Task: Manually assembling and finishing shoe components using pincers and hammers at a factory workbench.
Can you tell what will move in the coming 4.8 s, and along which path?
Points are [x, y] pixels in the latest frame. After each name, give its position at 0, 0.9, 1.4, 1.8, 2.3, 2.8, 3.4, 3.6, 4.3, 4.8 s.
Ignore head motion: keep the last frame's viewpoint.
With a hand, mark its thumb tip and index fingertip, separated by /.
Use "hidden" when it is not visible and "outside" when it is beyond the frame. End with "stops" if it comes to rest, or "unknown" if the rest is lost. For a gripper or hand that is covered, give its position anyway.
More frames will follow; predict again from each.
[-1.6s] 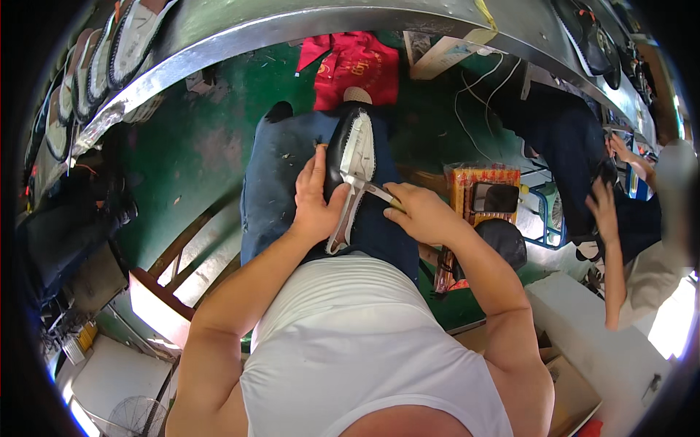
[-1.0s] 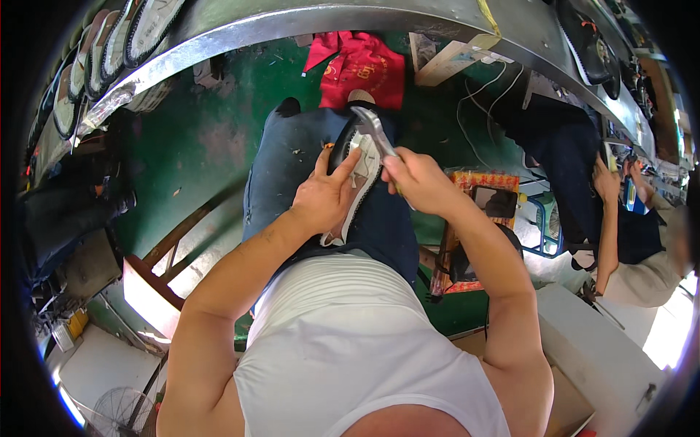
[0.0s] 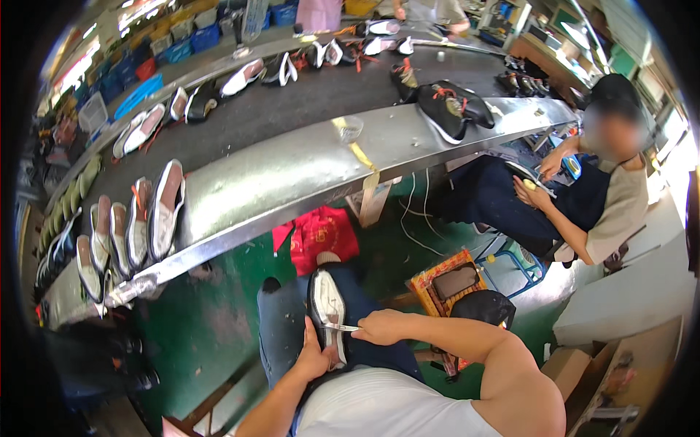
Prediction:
black shoe with orange bow laces: [327, 314] [316, 320] [319, 318] [313, 324] [313, 322] [318, 352] [316, 329] stops
metal lasting pincers with yellowish handles: [350, 329] [300, 168] stops
left hand: [337, 346]/[306, 317] [294, 306]/[308, 309] [293, 319]/[302, 315] [256, 327]/[267, 334] [225, 324]/[236, 334] [328, 337]/[329, 324] [303, 320]/[307, 307] [291, 320]/[290, 310] [281, 320]/[282, 311] [298, 343]/[298, 335]
right hand: [353, 333]/[368, 329] [321, 332]/[336, 321] [326, 330]/[342, 329] [305, 332]/[311, 318] [336, 357]/[323, 360] [298, 315]/[294, 303] [312, 300]/[301, 304] [319, 302]/[317, 308] [319, 304]/[323, 304] [331, 324]/[325, 309]

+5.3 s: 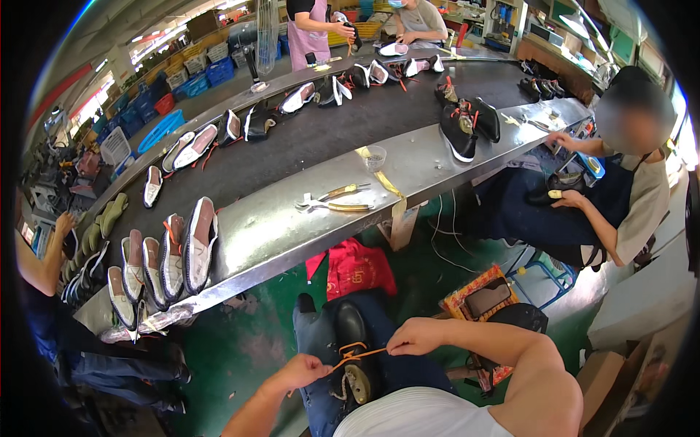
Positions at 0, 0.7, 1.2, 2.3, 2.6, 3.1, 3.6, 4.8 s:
black shoe with orange bow laces: [354, 352] [358, 348] [359, 353] [357, 238] [367, 120] [407, 115] [413, 105] [413, 105]
black shoe with red-orange laces and white lining: [297, 98] [297, 98] [297, 98] [297, 98] [297, 98] [297, 98] [325, 69] [239, 170]
left hand: [329, 370]/[322, 376] [340, 360]/[344, 351] [344, 350]/[346, 347] [355, 273]/[336, 222] [292, 156]/[285, 151] [301, 114]/[289, 107] [315, 105]/[301, 110] [229, 205]/[223, 203]
right hand: [394, 348]/[392, 349] [350, 358]/[352, 357] [357, 349]/[361, 348] [384, 304]/[376, 246] [372, 114]/[369, 116] [404, 117]/[423, 120] [355, 103]/[361, 98] [341, 64]/[339, 69]

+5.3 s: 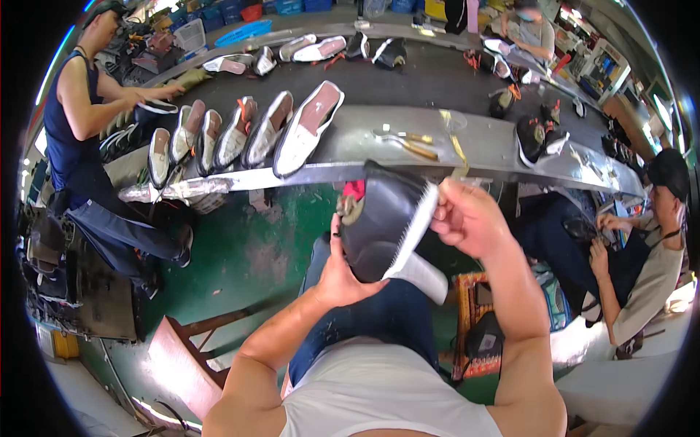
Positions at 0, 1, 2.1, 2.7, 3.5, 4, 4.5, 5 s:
metal lasting pincers with yellowish handles: [406, 141] [406, 141] [382, 279] [375, 268] [413, 265] [401, 325] [410, 223] [416, 277]
black shoe with black laces and white lining: [388, 227] [367, 277] [353, 280] [351, 281] [352, 276] [349, 281] [368, 252] [382, 285]
left hand: [387, 280]/[338, 214] [368, 254]/[362, 226] [345, 258]/[341, 237] [341, 257]/[338, 238] [361, 306]/[358, 275] [362, 322]/[369, 315] [361, 284]/[341, 245] [364, 298]/[371, 278]
right hand: [446, 180]/[444, 202] [364, 273]/[373, 243] [386, 292]/[377, 295] [374, 278]/[378, 269] [396, 296]/[397, 269] [371, 318]/[380, 298] [386, 250]/[392, 233] [403, 291]/[404, 286]

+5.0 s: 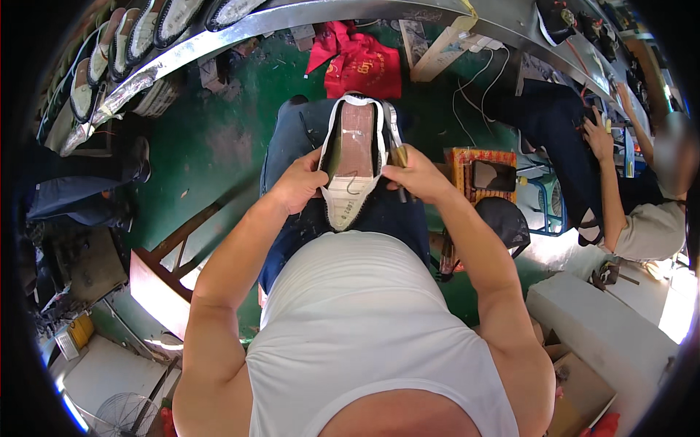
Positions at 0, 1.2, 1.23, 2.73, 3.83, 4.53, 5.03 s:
metal lasting pincers with yellowish handles: [398, 151] [374, 189] [373, 187] [384, 173] [375, 125] [366, 184] [405, 178]
black shoe with black laces and white lining: [353, 162] [361, 159] [361, 157] [360, 151] [358, 155] [357, 159] [348, 144]
left hand: [332, 179]/[341, 152] [355, 206]/[326, 157] [354, 208]/[325, 157] [326, 161]/[323, 148] [355, 178]/[358, 145] [341, 191]/[320, 168] [322, 186]/[313, 143]
right hand: [382, 169]/[383, 162] [391, 197]/[391, 190] [393, 193]/[392, 186] [397, 190]/[397, 172] [374, 143]/[387, 146] [370, 191]/[382, 189] [405, 194]/[403, 197]

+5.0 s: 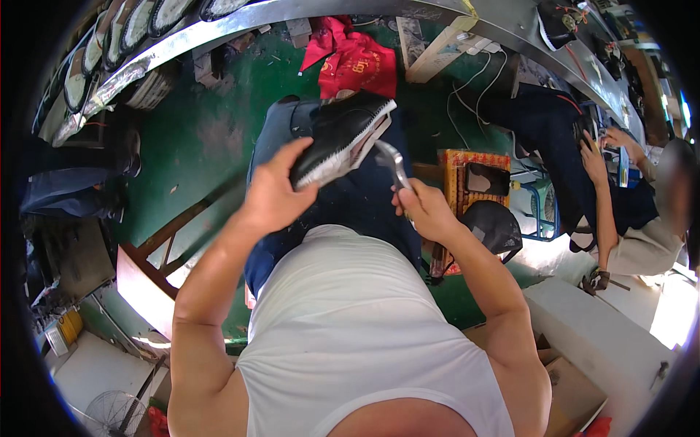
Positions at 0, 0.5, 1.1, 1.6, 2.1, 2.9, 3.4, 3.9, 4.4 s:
metal lasting pincers with yellowish handles: [398, 177] [390, 182] [369, 169] [370, 165] [368, 170] [375, 136] [369, 152] [409, 106] outside
black shoe with black laces and white lining: [341, 140] [336, 159] [348, 162] [348, 158] [348, 160] [350, 161] [347, 159] [344, 161] [330, 152]
left hand: [313, 183]/[306, 138] [338, 165]/[337, 148] [325, 154]/[327, 139] [338, 150]/[328, 131] [336, 156]/[324, 131] [346, 160]/[342, 127] [338, 194]/[318, 154] [340, 130]/[343, 135] [310, 116]/[340, 129]
right hand: [397, 193]/[396, 197] [396, 204]/[396, 196] [380, 190]/[390, 185] [375, 184]/[382, 178] [368, 181]/[372, 184] [376, 144]/[386, 161] [371, 165]/[388, 172] [416, 125]/[418, 133] [392, 78]/[400, 70]

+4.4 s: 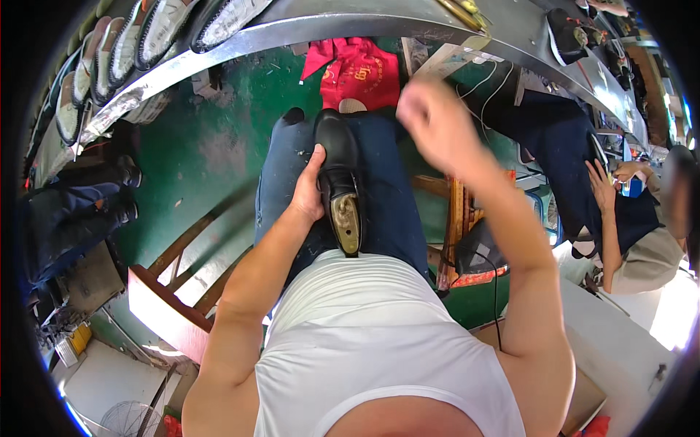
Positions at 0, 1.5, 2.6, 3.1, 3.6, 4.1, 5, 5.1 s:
left hand: [318, 144]/[348, 155] [346, 177]/[351, 176] [339, 174]/[342, 161] [341, 173]/[338, 164] [310, 197]/[301, 201] [330, 187]/[342, 180] [342, 179]/[347, 173] [338, 179]/[341, 173]
right hand: [402, 111]/[410, 101] [347, 178]/[359, 175] [355, 175]/[355, 178] [362, 146]/[362, 142] [399, 194]/[403, 193] [337, 191]/[352, 200] [351, 187]/[354, 195] [355, 183]/[357, 192]

